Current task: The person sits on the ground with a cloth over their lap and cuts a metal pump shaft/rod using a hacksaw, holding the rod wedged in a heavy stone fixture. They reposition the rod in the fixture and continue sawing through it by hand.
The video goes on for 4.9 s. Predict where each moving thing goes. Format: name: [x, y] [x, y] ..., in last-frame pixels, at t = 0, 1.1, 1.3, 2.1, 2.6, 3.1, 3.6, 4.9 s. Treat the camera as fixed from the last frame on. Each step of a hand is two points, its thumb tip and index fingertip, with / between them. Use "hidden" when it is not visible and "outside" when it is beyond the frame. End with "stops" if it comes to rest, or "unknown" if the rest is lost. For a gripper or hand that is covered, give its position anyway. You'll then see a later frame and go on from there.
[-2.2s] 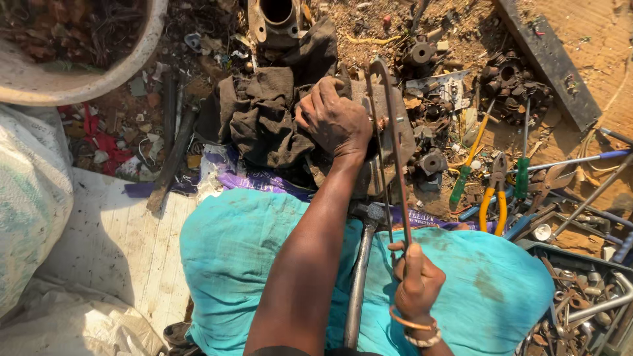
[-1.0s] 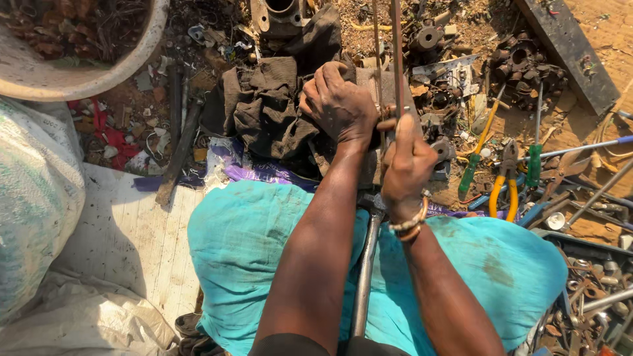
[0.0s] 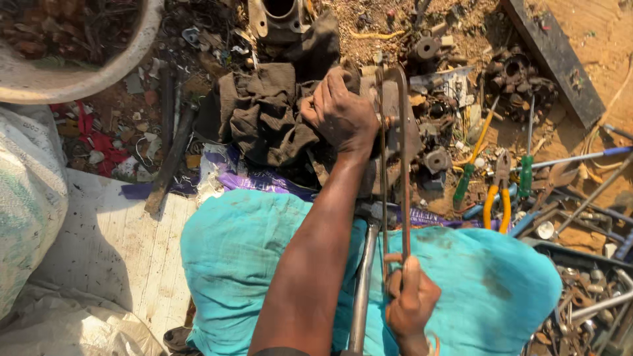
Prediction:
rusty hacksaw: [397, 183] [398, 73] [406, 163] [397, 161] [405, 159] [405, 100] [357, 66] [390, 156]
metal rotor with shaft: [376, 121] [379, 122] [381, 124] [379, 121] [382, 126] [382, 126] [363, 127] [370, 117]
left hand: [344, 88]/[341, 73] [344, 92]/[346, 74] [348, 90]/[352, 76] [344, 91]/[346, 73] [348, 92]/[350, 74] [347, 93]/[348, 75] [339, 104]/[326, 85] [344, 94]/[337, 83]
right hand: [417, 223]/[387, 227] [424, 158]/[394, 167] [428, 218]/[396, 225] [418, 218]/[387, 228] [435, 209]/[402, 232] [436, 171]/[402, 198] [397, 139]/[377, 163] [424, 197]/[402, 210]

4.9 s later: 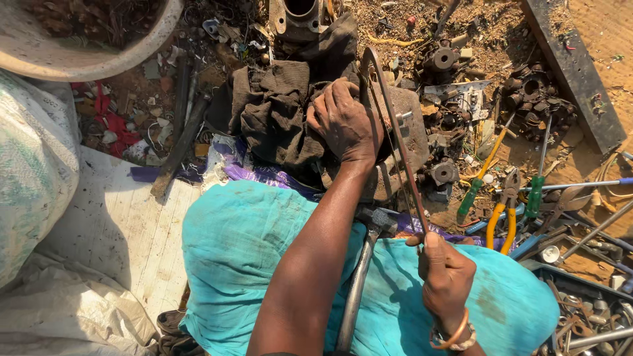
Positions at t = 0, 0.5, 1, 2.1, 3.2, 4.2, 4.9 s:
rusty hacksaw: [398, 163] [393, 139] [379, 95] [395, 136] [388, 83] [461, 114] [466, 114]
metal rotor with shaft: [381, 123] [382, 121] [383, 121] [383, 122] [381, 133] [361, 129] [369, 153]
dark brown rag: [277, 110] [280, 109] [277, 109] [280, 110] [280, 109] [283, 105] [292, 106]
left hand: [357, 98]/[352, 86] [354, 97]/[354, 95] [355, 100]/[352, 92] [362, 102]/[356, 99] [359, 106]/[358, 107] [339, 95]/[337, 90] [366, 169]/[362, 138]
right hand: [427, 209]/[404, 219] [423, 192]/[402, 202] [421, 172]/[400, 188] [429, 196]/[417, 226] [418, 152]/[395, 171] [493, 186]/[470, 214] [491, 182]/[467, 201]

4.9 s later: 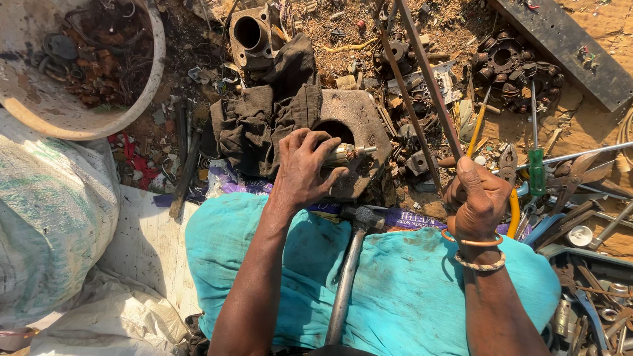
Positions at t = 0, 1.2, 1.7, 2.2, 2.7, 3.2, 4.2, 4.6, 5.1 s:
rusty hacksaw: [427, 99] [419, 99] [417, 100] [417, 101] [410, 108] [378, 145] [379, 151] [383, 151] [389, 156]
metal rotor with shaft: [343, 153] [335, 141] [335, 141] [335, 141] [339, 136] [354, 127] [362, 127] stops
left hand: [344, 169]/[336, 141] [296, 140]/[294, 134] [315, 113]/[304, 116] [311, 138]/[304, 136] [317, 109]/[309, 93] [328, 107]/[322, 88] [336, 105]/[332, 87] stops
right hand: [466, 163]/[449, 186] [461, 163]/[453, 196] [459, 162]/[450, 193] [459, 164]/[445, 186] [453, 175]/[443, 205] [419, 227]/[403, 235] [416, 233]/[404, 256] [422, 236]/[411, 261] [430, 243]/[429, 231]

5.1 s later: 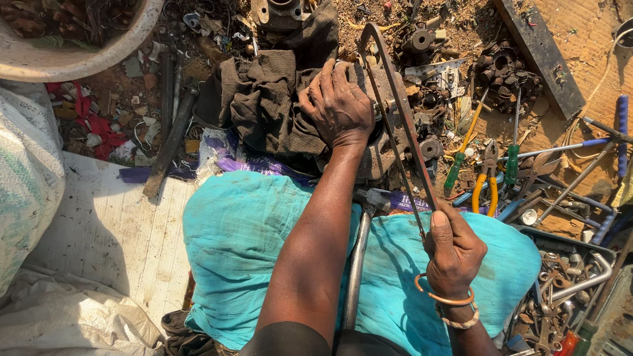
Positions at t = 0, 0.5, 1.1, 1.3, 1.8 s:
rusty hacksaw: [402, 140] [393, 93] [399, 140] [382, 57] [399, 101]
left hand: [348, 87]/[345, 65] [346, 86]/[344, 65] [350, 83]/[350, 82] stops
right hand: [440, 222]/[434, 212] [420, 164]/[420, 143] [424, 182]/[421, 160] [415, 133]/[406, 135] [426, 166]/[409, 175]

